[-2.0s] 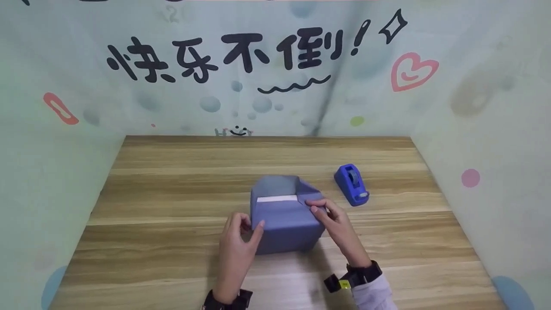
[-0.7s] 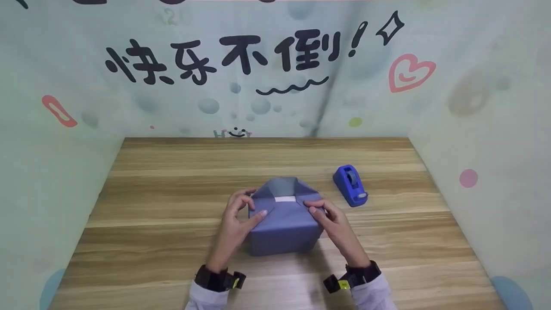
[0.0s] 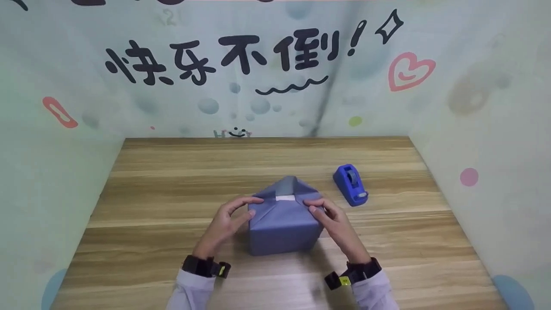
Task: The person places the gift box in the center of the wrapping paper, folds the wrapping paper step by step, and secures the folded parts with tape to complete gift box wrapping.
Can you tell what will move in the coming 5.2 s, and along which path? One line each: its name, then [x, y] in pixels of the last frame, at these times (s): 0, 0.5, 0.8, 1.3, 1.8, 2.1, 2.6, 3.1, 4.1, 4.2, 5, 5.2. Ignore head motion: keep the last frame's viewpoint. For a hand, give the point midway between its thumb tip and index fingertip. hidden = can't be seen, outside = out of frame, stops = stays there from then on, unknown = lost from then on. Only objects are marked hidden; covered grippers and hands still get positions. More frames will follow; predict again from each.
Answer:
left hand: [256, 201] [269, 196] [273, 183] [264, 197] [267, 195] [269, 200] [262, 214] [268, 221] stops
right hand: [307, 200] [307, 201] [307, 201] [308, 191] [304, 194] [305, 198] [307, 202] [305, 207] [297, 218] [301, 217] [357, 187] [356, 184]

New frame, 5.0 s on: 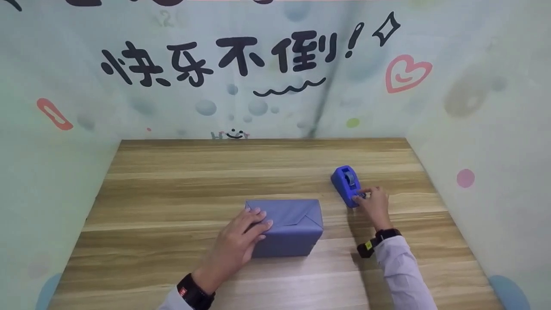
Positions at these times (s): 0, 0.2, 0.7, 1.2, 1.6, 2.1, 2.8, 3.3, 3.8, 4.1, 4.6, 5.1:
small piece of clear tape: hidden hidden [362, 197] [363, 200] [363, 204] [363, 203] [364, 202] [373, 206] [356, 207] [332, 211] [302, 218] [286, 223]
right hand: [355, 188] [354, 185] [367, 181] [370, 191] [366, 194] [362, 196] [365, 194] [372, 197] [356, 197] [335, 201] [305, 206] [286, 214]

